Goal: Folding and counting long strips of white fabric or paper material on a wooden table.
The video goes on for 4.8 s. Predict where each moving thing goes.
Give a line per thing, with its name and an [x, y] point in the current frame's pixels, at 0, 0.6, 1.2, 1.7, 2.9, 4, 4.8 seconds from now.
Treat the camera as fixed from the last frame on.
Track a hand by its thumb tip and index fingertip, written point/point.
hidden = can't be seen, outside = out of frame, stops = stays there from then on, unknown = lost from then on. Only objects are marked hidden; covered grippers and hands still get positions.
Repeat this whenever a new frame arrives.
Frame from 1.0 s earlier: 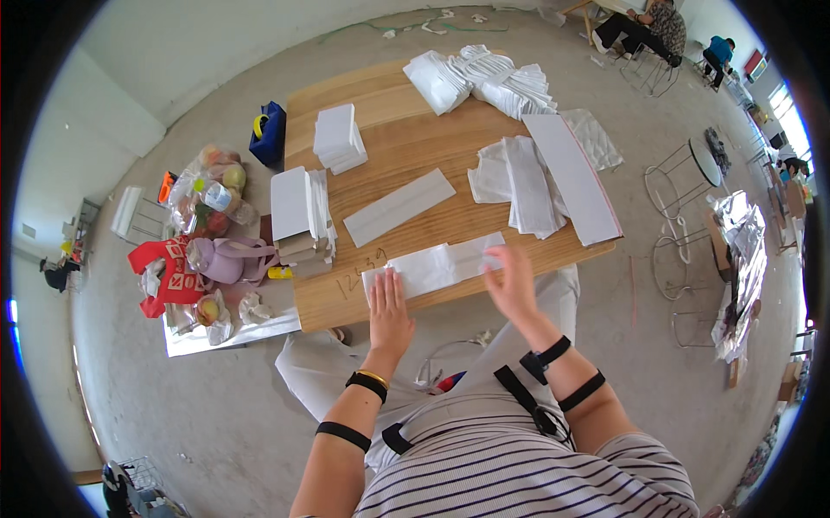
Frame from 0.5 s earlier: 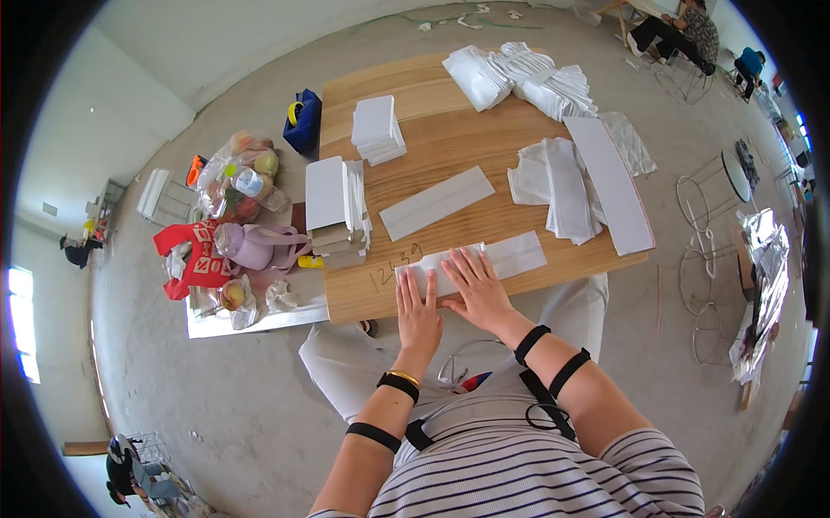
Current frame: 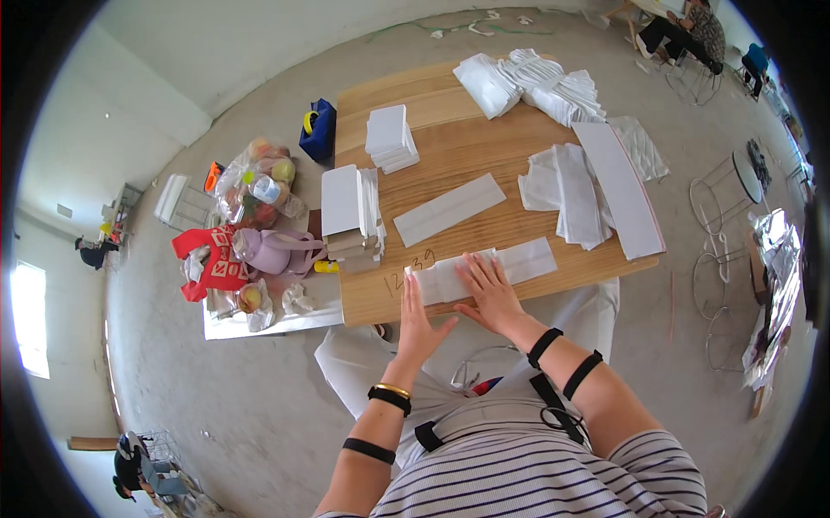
long white fabric strip: [449, 210] [449, 210] [449, 210] [449, 210] [448, 262] [433, 285] [441, 289]
folded white fabric strip: [482, 271] [498, 264] [502, 261] [520, 262] stops
left hand: [453, 320]/[412, 274] [506, 304]/[479, 265] [471, 304]/[452, 266] [456, 287]/[436, 253] [422, 281]/[423, 277] [458, 301]/[450, 298] [404, 311]/[392, 312]
right hand: [458, 305]/[461, 263] [517, 279]/[524, 250] [472, 298]/[478, 263] [504, 275]/[514, 241] [468, 254]/[466, 263] [452, 278]/[474, 284] [491, 283]/[500, 286]

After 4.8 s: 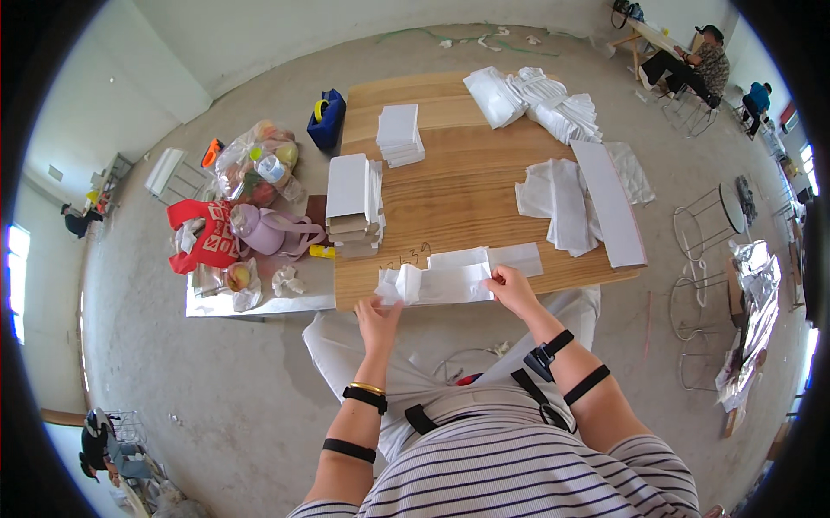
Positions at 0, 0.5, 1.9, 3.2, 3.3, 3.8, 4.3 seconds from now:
long white fabric strip: [433, 282] [434, 277] [446, 271] [436, 271] [437, 270] [450, 273] [447, 270]
left hand: [396, 300]/[383, 301] [424, 320]/[392, 278] [416, 319]/[381, 267] unknown
right hand: [481, 281]/[489, 285] [483, 271]/[486, 263] [514, 257]/[523, 254] [479, 266]/[489, 266] [482, 265]/[491, 266] [531, 262]/[541, 255] [485, 258]/[486, 241]

